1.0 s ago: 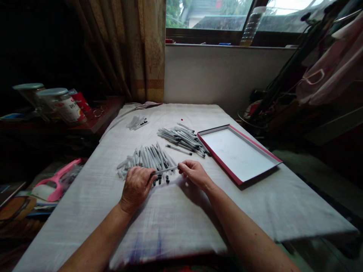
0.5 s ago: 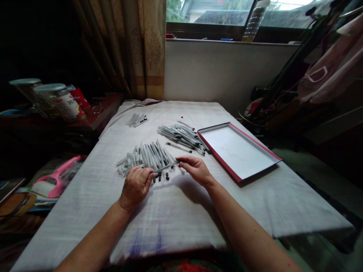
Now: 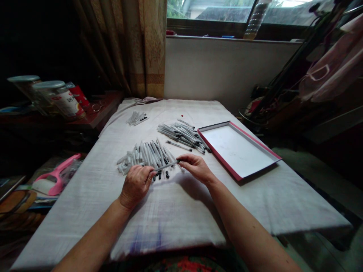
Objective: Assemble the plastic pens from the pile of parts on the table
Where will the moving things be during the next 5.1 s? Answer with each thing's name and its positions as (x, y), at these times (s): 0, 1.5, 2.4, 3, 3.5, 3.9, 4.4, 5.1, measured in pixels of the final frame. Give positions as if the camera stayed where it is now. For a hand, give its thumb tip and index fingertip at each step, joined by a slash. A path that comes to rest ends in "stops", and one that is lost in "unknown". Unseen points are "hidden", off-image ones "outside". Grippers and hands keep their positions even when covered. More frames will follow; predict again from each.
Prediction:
translucent grey pen barrel: (163, 167) (162, 167) (156, 162) (164, 169) (165, 173) (183, 155) (172, 162) (175, 161)
thin ink refill: hidden hidden (180, 153) (172, 154) hidden hidden hidden hidden
left hand: (155, 173)/(153, 173) (154, 173)/(152, 174) (148, 169)/(147, 168) (154, 173)/(154, 169) (159, 177)/(153, 176) (136, 168)/(129, 175) (127, 161)/(129, 157) (135, 155)/(136, 159)
right hand: (177, 163)/(176, 160) (180, 162)/(179, 160) (194, 147)/(193, 150) (178, 159)/(175, 158) (173, 174)/(173, 178) (181, 160)/(183, 160) (172, 164)/(175, 165) (190, 152)/(191, 151)

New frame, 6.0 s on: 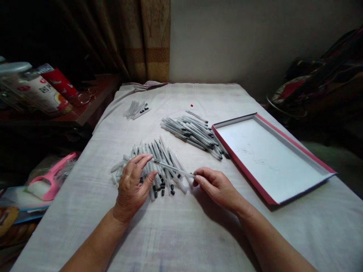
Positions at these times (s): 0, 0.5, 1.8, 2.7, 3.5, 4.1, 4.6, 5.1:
translucent grey pen barrel: (174, 169) (171, 168) (175, 168) (174, 169) (172, 170) (171, 168) (148, 155) (165, 164)
thin ink refill: hidden hidden hidden hidden hidden hidden (192, 155) (184, 161)
small black end cap: (195, 177) (197, 170) (197, 165) (196, 167) (195, 169) stops
left hand: (154, 171)/(153, 156) (155, 175)/(155, 168) (152, 173)/(149, 175) (153, 173)/(149, 175) (151, 172)/(147, 176) (150, 171)/(145, 175) (127, 160)/(124, 163) (145, 168)/(139, 169)
right hand: (195, 177)/(193, 184) (197, 166)/(199, 182) (198, 166)/(195, 168) (197, 168)/(195, 167) (196, 169)/(194, 169) (197, 168)/(193, 165) (211, 157)/(210, 160) (197, 170)/(197, 169)

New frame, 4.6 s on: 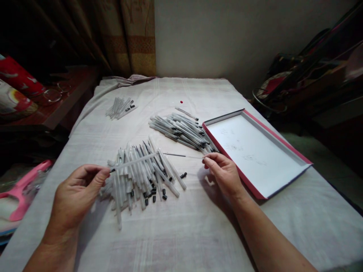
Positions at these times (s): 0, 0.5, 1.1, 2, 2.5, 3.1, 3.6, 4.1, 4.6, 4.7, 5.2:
translucent grey pen barrel: (134, 162) (154, 170) (182, 183) (182, 180) (194, 174) (178, 177) (177, 183) stops
thin ink refill: (183, 156) (175, 163) stops
small dark pen tip: hidden hidden (154, 193) (160, 198) (153, 195) (148, 186) (137, 177) (104, 140) (121, 116) (124, 119) (126, 118)
left hand: (109, 170)/(107, 172) (131, 177)/(124, 178) (159, 192)/(155, 194) (164, 205)/(160, 202) (155, 196)/(151, 216) (153, 191)/(147, 197) (139, 182)/(136, 178) (108, 142)/(103, 147) (124, 119)/(121, 122) (123, 118)/(120, 120) (86, 139)/(93, 150)
right hand: (202, 158)/(202, 161) (189, 173)/(189, 172) (179, 183)/(172, 179) (179, 176)/(177, 184) (190, 171)/(186, 173) (177, 173)/(183, 184) (184, 170)/(187, 182) (181, 173)/(185, 185) (179, 175)/(183, 185) (180, 175)/(183, 185) (184, 169)/(182, 175)

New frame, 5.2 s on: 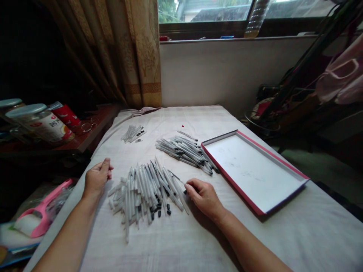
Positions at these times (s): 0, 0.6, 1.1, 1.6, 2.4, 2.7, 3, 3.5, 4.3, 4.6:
translucent grey pen barrel: hidden (171, 154) (164, 169) (168, 196) (139, 177) (124, 168) (121, 168) (136, 174) (155, 189) (163, 194)
thin clear plastic tube: hidden hidden hidden hidden hidden (163, 157) (143, 146) stops
small black end cap: hidden hidden hidden hidden (156, 163) (131, 151) (129, 151) (152, 161) (175, 183) (183, 191)
left hand: (109, 159)/(112, 168) (121, 189)/(121, 180) (133, 196)/(132, 186) (147, 202)/(151, 195) (128, 190)/(128, 186) (117, 186)/(117, 183) (116, 185)/(117, 183) (126, 187)/(125, 183) (139, 196)/(141, 191) (145, 199)/(147, 195)
right hand: (187, 184)/(185, 191) (178, 159)/(179, 158) (180, 175)/(179, 179) (184, 192)/(183, 195) (190, 201)/(188, 198) (170, 166)/(167, 161) (147, 141)/(148, 139) (188, 176)/(184, 178) (192, 185)/(189, 186) (183, 187)/(183, 199)

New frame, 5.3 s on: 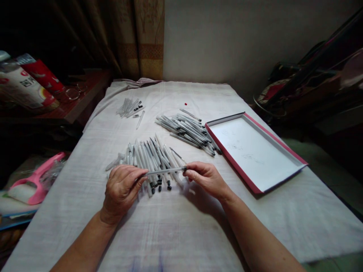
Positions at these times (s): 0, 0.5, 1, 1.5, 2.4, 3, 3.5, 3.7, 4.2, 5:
translucent grey pen barrel: (164, 171) (165, 171) (163, 171) (163, 171) (163, 172) (160, 170) (160, 173) (148, 165) (152, 162) (133, 166)
thin ink refill: hidden hidden hidden hidden hidden hidden hidden (182, 158) (178, 155) (182, 150)
small black end cap: (186, 168) (186, 167) (184, 168) (185, 168) (185, 168) (187, 165) (190, 171) stops
left hand: (145, 177)/(148, 173) (144, 177)/(149, 173) (143, 177)/(148, 173) (144, 177)/(147, 173) (145, 177)/(148, 173) (143, 176)/(143, 174) (145, 177)/(147, 174) (132, 171)/(133, 168) (137, 174)/(139, 168) (125, 170)/(125, 175)
right hand: (184, 172)/(182, 174) (185, 168)/(185, 175) (185, 171)/(181, 169) (185, 169)/(183, 173) (184, 170)/(181, 170) (188, 167)/(184, 164) (185, 168)/(182, 170) (199, 156)/(197, 157) (189, 166)/(186, 165) (204, 153)/(200, 151)

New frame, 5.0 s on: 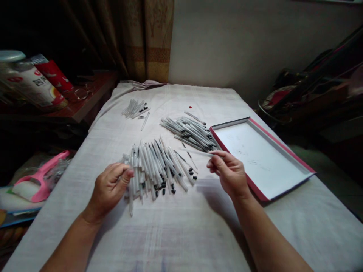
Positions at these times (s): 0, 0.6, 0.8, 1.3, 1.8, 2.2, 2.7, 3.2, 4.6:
grey pen with black end: (189, 144) (189, 144) (189, 144) (190, 144) (192, 150) (162, 178) (166, 177) stops
left hand: (130, 171)/(130, 176) (138, 171)/(139, 160) (135, 169)/(136, 160) (130, 167)/(133, 160) (134, 170)/(138, 163) (149, 182)/(151, 169) (151, 183)/(152, 179) (151, 184)/(152, 184) (150, 185)/(151, 185)
right hand: (210, 157)/(206, 155) (189, 168)/(185, 164) (198, 162)/(193, 159) (201, 151)/(203, 152) (202, 159)/(202, 163) (182, 177)/(181, 178) (185, 174)/(184, 177) (187, 175)/(183, 171) (191, 173)/(187, 172)

